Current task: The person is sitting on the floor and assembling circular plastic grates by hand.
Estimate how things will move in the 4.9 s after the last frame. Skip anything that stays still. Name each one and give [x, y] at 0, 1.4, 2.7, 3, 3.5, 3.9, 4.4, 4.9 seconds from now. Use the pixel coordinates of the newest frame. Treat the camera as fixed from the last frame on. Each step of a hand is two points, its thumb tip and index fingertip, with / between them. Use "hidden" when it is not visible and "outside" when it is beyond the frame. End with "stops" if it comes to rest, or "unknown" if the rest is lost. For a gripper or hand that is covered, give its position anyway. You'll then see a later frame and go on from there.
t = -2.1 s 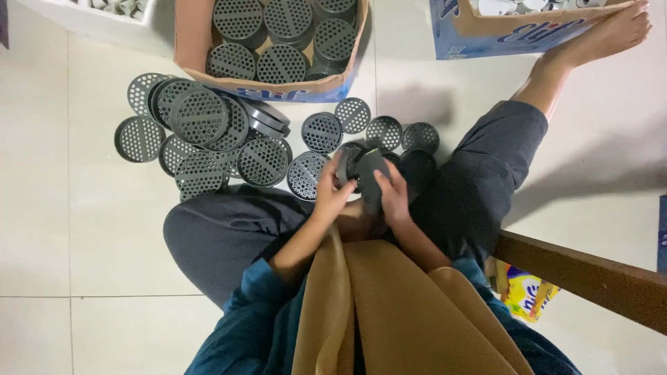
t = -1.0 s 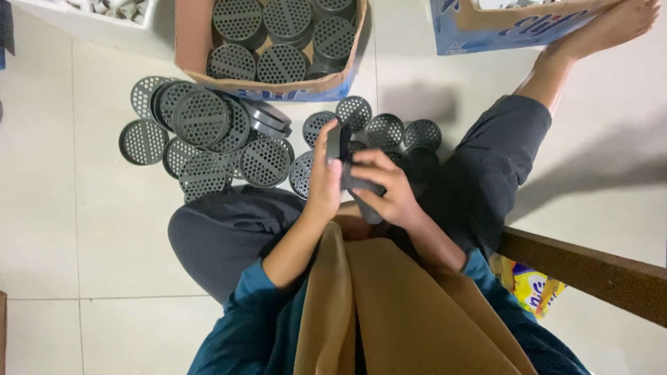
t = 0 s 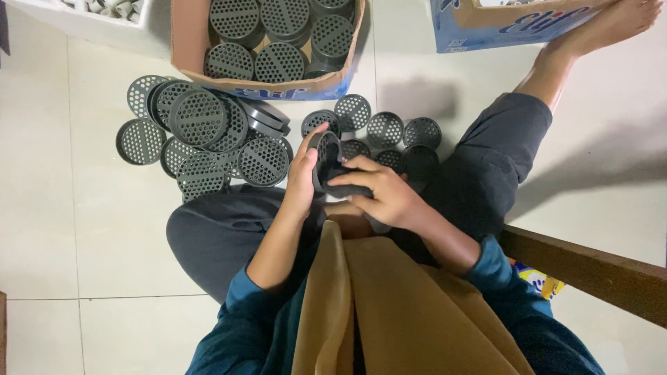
dark gray cloth pad: [349, 181] [344, 170] [359, 175] [383, 153] [368, 168] [335, 185] [346, 169] [328, 162]
round gray plastic grate: [325, 161] [335, 162] [328, 143] [344, 158] [336, 147] [324, 141] [317, 146] [324, 140]
left hand: [311, 145]/[322, 121] [355, 197]/[336, 130] [313, 152]/[287, 129] [344, 157]/[315, 148] [319, 147]/[309, 141] [323, 149]/[320, 139] [326, 153]/[320, 157] [338, 165]/[330, 170]
right hand: [350, 196]/[329, 180] [358, 179]/[341, 179] [359, 162]/[376, 145] [371, 149]/[387, 128] [359, 172]/[381, 164] [328, 196]/[329, 196] [352, 177]/[345, 178] [324, 187]/[322, 167]

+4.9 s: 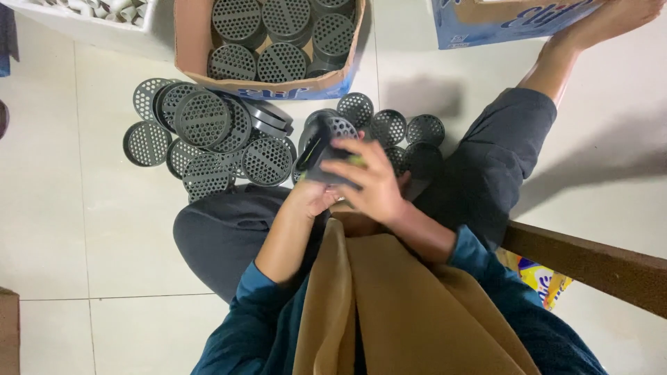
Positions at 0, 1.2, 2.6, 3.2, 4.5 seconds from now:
dark gray cloth pad: [329, 160] [377, 179] [380, 143] stops
round gray plastic grate: [326, 140] [342, 187] [317, 47] outside outside
left hand: [340, 164]/[333, 169] [351, 193]/[353, 194] [308, 53]/[316, 45] outside [342, 1]/outside
right hand: [326, 186]/[323, 165] [357, 186]/[366, 156] [376, 144]/[387, 130] stops

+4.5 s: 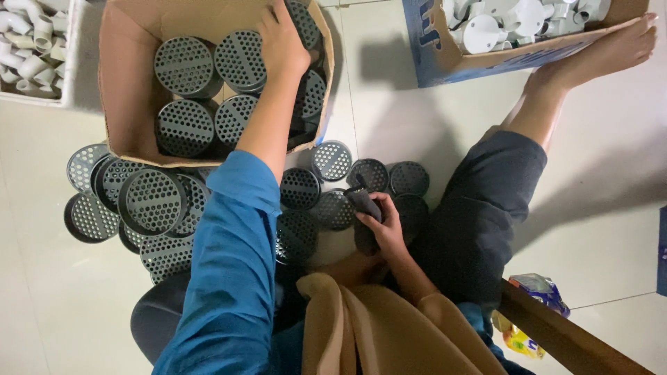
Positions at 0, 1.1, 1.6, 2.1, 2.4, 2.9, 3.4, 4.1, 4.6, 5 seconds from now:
dark gray cloth pad: [365, 214] [396, 230] [394, 241] [348, 280] [339, 292] [355, 270] [364, 248] [382, 266] [359, 273] [371, 270]
round gray plastic grate: [299, 24] [292, 56] hidden hidden hidden hidden hidden hidden hidden hidden
round gray plastic grate: [333, 209] [334, 209] [346, 225] [344, 261] [337, 257] [347, 242] [351, 282] [350, 278] [334, 263] [338, 262]
left hand: [311, 49]/outside [350, 241]/[348, 202] [356, 255]/[335, 206] [344, 267]/[348, 253] [341, 261]/[351, 270] [342, 277]/[349, 260] [350, 320]/[355, 287] [351, 310]/[352, 285] [330, 309]/[328, 279] [322, 295]/[338, 261]
right hand: [359, 214]/[368, 202] [396, 217]/[408, 206] [399, 237]/[408, 218] [352, 288]/[342, 272] [338, 306]/[329, 285] [363, 232]/[348, 229] [365, 220]/[364, 203] [361, 280]/[368, 243] [351, 253]/[355, 242] [368, 253]/[371, 241]

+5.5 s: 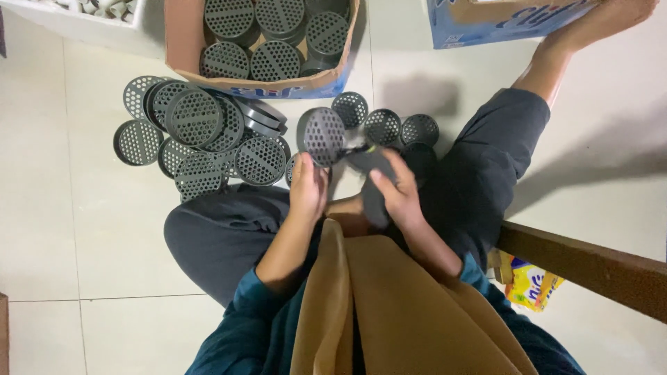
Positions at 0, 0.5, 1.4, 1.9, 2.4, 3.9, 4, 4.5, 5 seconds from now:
dark gray cloth pad: [373, 179] [363, 131] [375, 169] [363, 194] [351, 190] [339, 164] [341, 181] [362, 158] [371, 146]
round gray plastic grate: [321, 136] [349, 160] [347, 159] [332, 160] [327, 159] [321, 161] [321, 162] [317, 114] [322, 15]
left hand: [303, 154]/[318, 146] [330, 179]/[346, 173] [343, 162]/[306, 127] [340, 178]/[325, 131] [328, 163]/[331, 142] [305, 154]/[326, 152] [305, 155]/[332, 155] [335, 134]/[306, 94] [326, 47]/outside
right hand: [372, 174]/[379, 151] [359, 154]/[364, 122] [382, 145]/[372, 139] [351, 169]/[362, 165] [341, 192]/[329, 169] [343, 176]/[337, 160] [341, 192]/[330, 182] [360, 168]/[354, 152] [368, 150]/[369, 140]

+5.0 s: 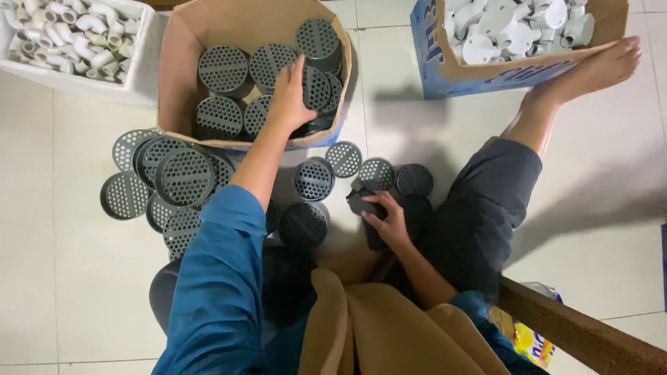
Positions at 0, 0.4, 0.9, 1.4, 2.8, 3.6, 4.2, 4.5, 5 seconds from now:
dark gray cloth pad: [366, 208] [363, 209] [362, 208] [362, 209] [361, 226] [295, 282] [316, 240] [343, 269] [340, 227]
large round gray plastic grate: [184, 177] [184, 177] [184, 177] [184, 177] [186, 172] [299, 264] [318, 251] [319, 246] [318, 251]
left hand: [319, 113]/[301, 55] [332, 113]/[316, 55] [325, 114]/[315, 62] [327, 114]/[313, 60] [212, 194]/[194, 184] [308, 290]/[303, 282] [306, 279]/[305, 276] [293, 275]/[293, 268] [300, 265]/[290, 247]
right hand: [363, 212]/[364, 202] [361, 211]/[361, 199] [360, 212]/[360, 200] [358, 213]/[357, 200] [371, 215]/[351, 224] [293, 303]/[287, 273] [326, 237]/[326, 227] [339, 226]/[312, 232] [332, 238]/[340, 218]

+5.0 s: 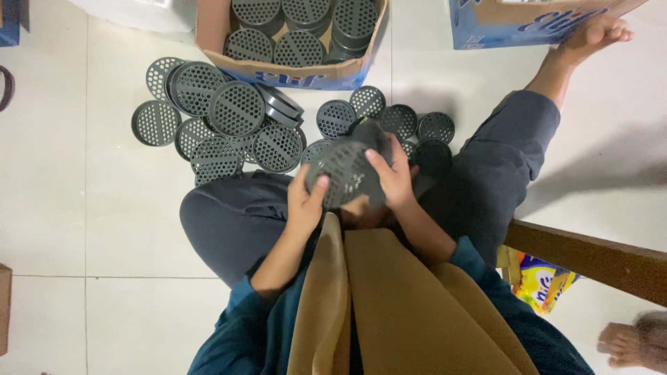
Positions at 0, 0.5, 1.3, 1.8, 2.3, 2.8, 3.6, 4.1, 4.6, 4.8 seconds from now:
dark gray cloth pad: [370, 141] [366, 167] [386, 146] [370, 196] [386, 141] [357, 121] [373, 211] [376, 185] [351, 162] [340, 170]
large round gray plastic grate: [343, 174] [354, 198] [351, 175] [341, 140] [331, 142] [340, 153] [356, 175] [351, 160] [335, 177] [337, 182]
left hand: [329, 177]/[318, 164] [345, 198]/[344, 191] [327, 167]/[337, 150] [317, 158]/[321, 135] [307, 159]/[313, 140] [317, 166]/[330, 147] [367, 186]/[333, 130] [370, 186]/[338, 125] [308, 152]/[346, 168] [314, 153]/[348, 171]
right hand: [362, 150]/[370, 134] [355, 191]/[356, 167] [368, 166]/[372, 141] [358, 157]/[338, 184] [379, 163]/[392, 124] [360, 147]/[362, 115] [359, 143]/[348, 151] [366, 159]/[362, 142] [363, 169]/[339, 162] [340, 181]/[324, 178]

